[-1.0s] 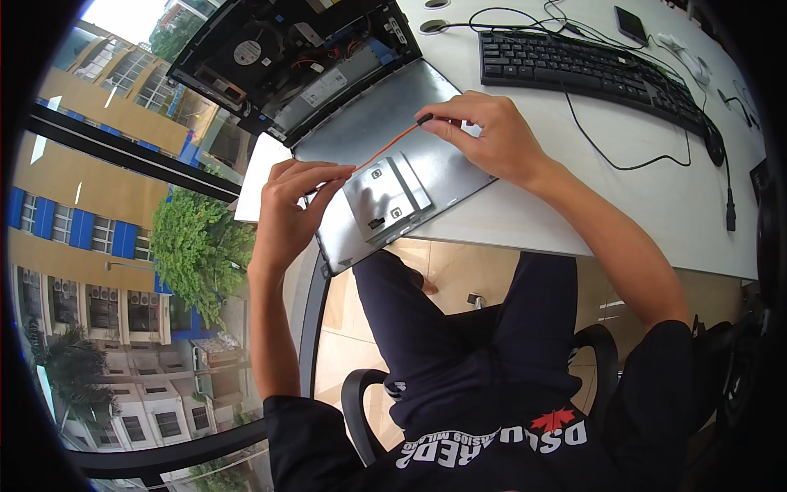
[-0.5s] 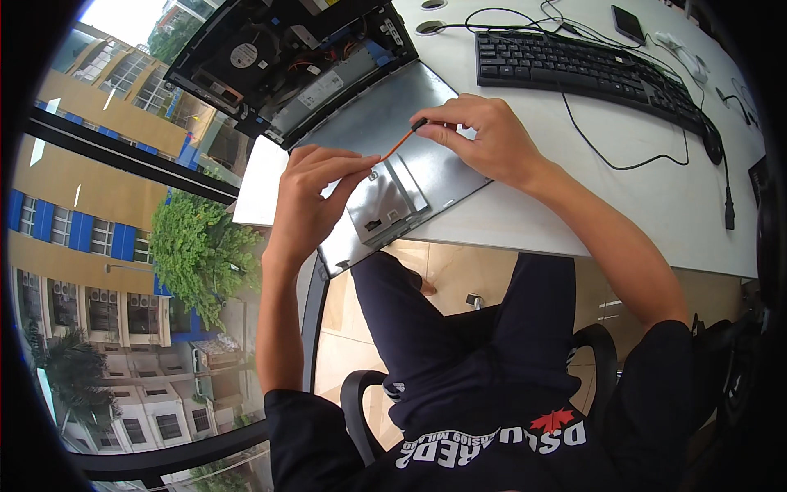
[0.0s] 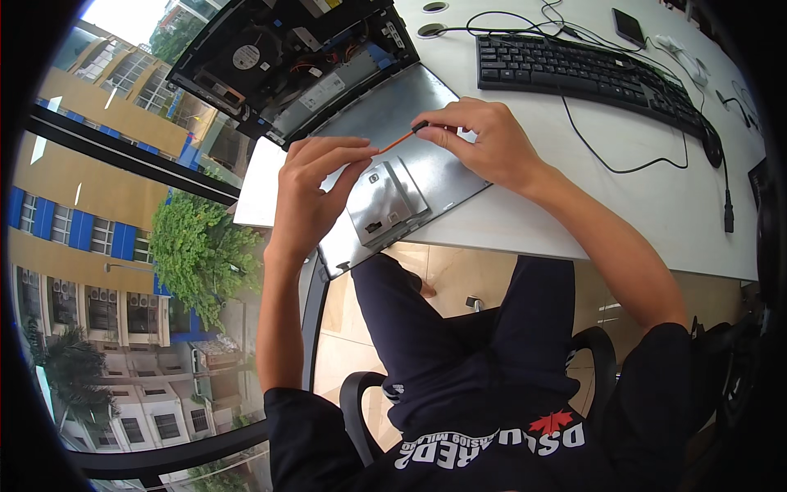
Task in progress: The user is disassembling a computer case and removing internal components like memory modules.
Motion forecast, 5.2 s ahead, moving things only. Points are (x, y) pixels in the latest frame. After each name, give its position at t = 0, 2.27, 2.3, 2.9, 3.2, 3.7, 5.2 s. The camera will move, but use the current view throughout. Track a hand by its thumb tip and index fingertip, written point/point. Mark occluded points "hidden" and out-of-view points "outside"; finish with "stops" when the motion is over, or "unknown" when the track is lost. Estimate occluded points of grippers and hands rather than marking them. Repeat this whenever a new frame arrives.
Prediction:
orange SATA cable: (380, 151) (373, 146) (372, 144) (362, 106) (361, 110) stops
left hand: (364, 165)/(370, 149) (346, 164)/(349, 149) (344, 162)/(346, 148) (341, 119)/(342, 110) (340, 123)/(344, 115) (299, 46)/(287, 46) (282, 26)/(276, 36)
right hand: (425, 139)/(420, 125) (429, 130)/(429, 118) (429, 130)/(429, 118) (445, 126)/(436, 108) (446, 123)/(435, 111) (447, 125)/(438, 113) (460, 117)/(450, 104)

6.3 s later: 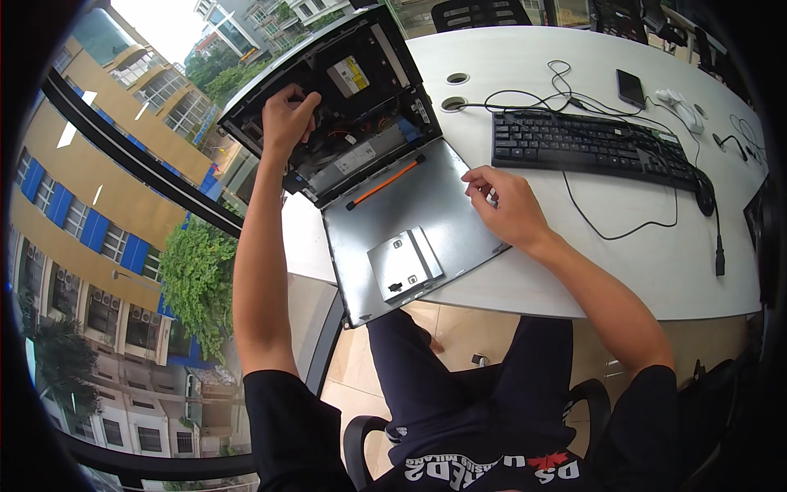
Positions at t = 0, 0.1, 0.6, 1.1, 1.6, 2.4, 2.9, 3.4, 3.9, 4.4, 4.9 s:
slim optical drive: (347, 79) (348, 79) (363, 86) (385, 173) (400, 176) (404, 190) (407, 193) (409, 192) (409, 173) (402, 183) (401, 188)
left hand: (316, 94)/(311, 104) (316, 95)/(312, 105) (321, 108)/(313, 116) (334, 188)/(323, 192) (343, 210)/(337, 211) (351, 224)/(351, 214) (354, 228)/(356, 215) (359, 231)/(358, 218) (359, 197)/(356, 189) (355, 220)/(353, 214) (351, 220)/(352, 211)

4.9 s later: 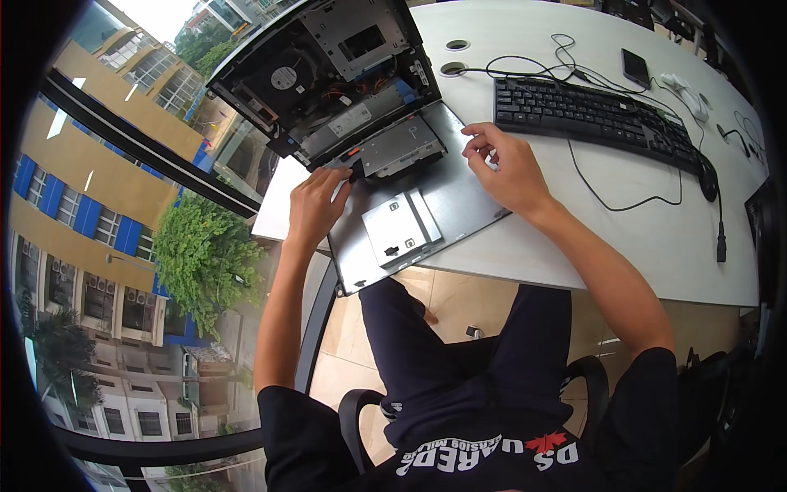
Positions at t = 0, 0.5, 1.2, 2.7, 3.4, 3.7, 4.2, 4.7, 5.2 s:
slim optical drive: (398, 149) (406, 155) (428, 148) stops
left hand: (346, 183)/(347, 174) (351, 190)/(354, 177) (345, 33)/(360, 47) (335, 38)/(350, 37) (331, 42)/(344, 41) (329, 43)/(342, 43) (342, 52)/(349, 49) (388, 74)/(375, 48) (371, 75)/(361, 59)

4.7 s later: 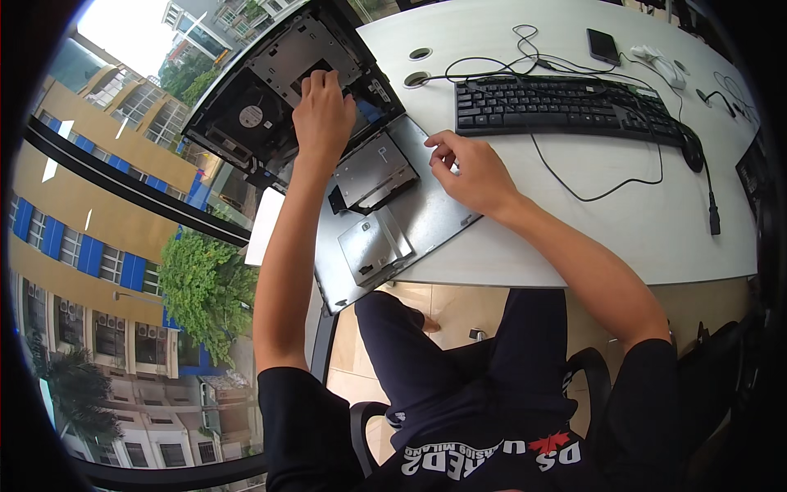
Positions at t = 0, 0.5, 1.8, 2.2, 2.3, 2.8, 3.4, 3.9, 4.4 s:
metal drive cage with blue handle: (305, 66) (306, 67) (306, 127) (323, 160) (330, 163) (355, 163) (375, 165) (379, 165) (384, 168)
left hand: (349, 96)/(334, 73) (336, 98)/(324, 84) (344, 176)/(325, 156) (361, 212)/(332, 193) (366, 216)/(338, 196) (385, 217)/(360, 194) (397, 217)/(375, 191) (402, 213)/(381, 190) (404, 213)/(385, 191)

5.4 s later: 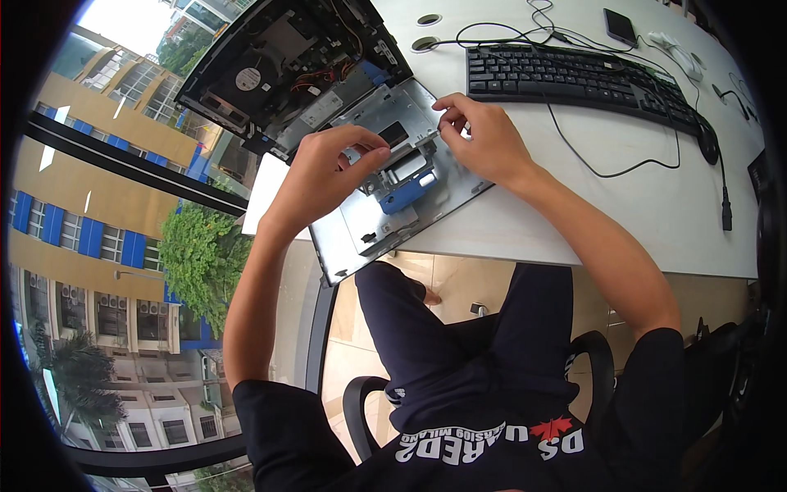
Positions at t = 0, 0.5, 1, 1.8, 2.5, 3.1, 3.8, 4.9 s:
metal drive cage with blue handle: (391, 138) (392, 139) (395, 137) (397, 134) (407, 131) (410, 128) (406, 138) (406, 138)
left hand: (385, 158)/(383, 149) (395, 164)/(388, 152) (399, 168)/(391, 151) (416, 158)/(410, 141) (425, 153)/(421, 134) (432, 150)/(428, 132) (336, 60)/(331, 61) (362, 75)/(335, 49)
right hand: (445, 127)/(438, 112) (447, 124)/(439, 110) (450, 118)/(438, 110) (447, 111)/(440, 107) (451, 103)/(446, 101) (453, 103)/(451, 97) (453, 106)/(451, 97) (453, 110)/(453, 99)

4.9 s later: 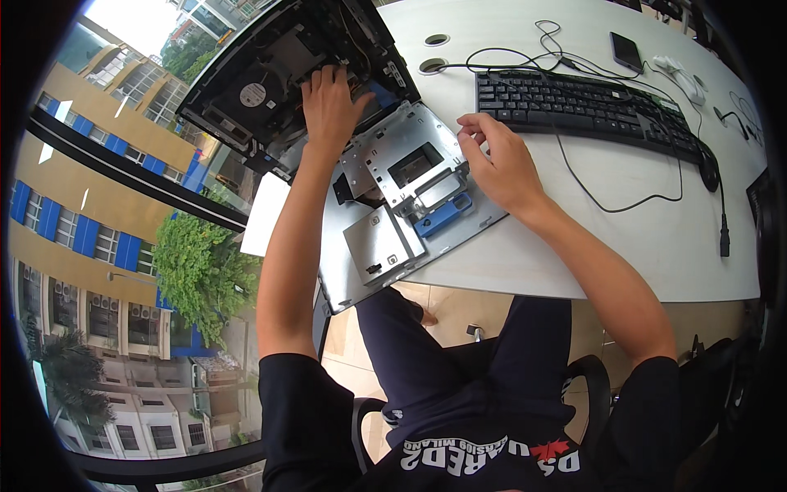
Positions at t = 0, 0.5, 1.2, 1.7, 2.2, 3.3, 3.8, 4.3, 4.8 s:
left hand: (370, 95)/(344, 66) (368, 93)/(344, 66) (365, 93)/(344, 66) (301, 10)/outside (294, 11)/outside (275, 7)/outside (273, 4)/outside (280, 4)/outside outside
right hand: (464, 138)/(463, 126) (467, 137)/(467, 125) (467, 135)/(467, 123) (465, 138)/(465, 125) (465, 140)/(465, 126) (466, 140)/(466, 127) (465, 140)/(465, 128) (448, 87)/(461, 68) (351, 74)/(363, 79)

